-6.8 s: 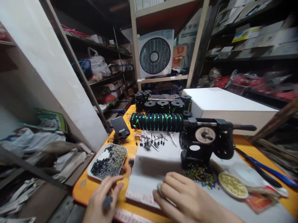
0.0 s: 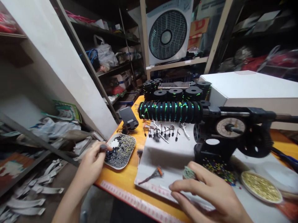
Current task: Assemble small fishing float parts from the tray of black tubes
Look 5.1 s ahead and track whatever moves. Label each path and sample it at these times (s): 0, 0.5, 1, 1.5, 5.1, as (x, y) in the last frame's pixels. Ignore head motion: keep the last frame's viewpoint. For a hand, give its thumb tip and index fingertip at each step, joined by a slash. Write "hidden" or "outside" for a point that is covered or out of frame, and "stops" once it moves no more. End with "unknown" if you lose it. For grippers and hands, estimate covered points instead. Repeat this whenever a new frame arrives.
bundle of thin gray tubes: (103, 147) (124, 141) (132, 154) (158, 176) hidden
bundle of pale green tubes: (188, 173) (186, 171) (188, 169) (187, 168) (183, 170)
left hand: (106, 149)/(111, 151) (131, 142)/(130, 139) (140, 152)/(138, 156) (174, 180)/(168, 190) unknown
right hand: (183, 187)/(174, 195) (183, 186)/(175, 192) (183, 185)/(178, 193) (188, 191)/(192, 202) (179, 182)/(173, 191)

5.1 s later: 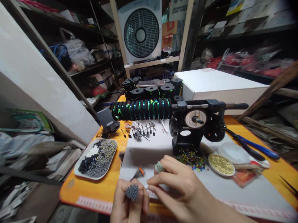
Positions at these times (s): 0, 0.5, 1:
bundle of pale green tubes: (159, 167) (161, 168) (169, 171)
right hand: (155, 180)/(150, 191) (156, 182)/(147, 189) (164, 188)/(160, 200)

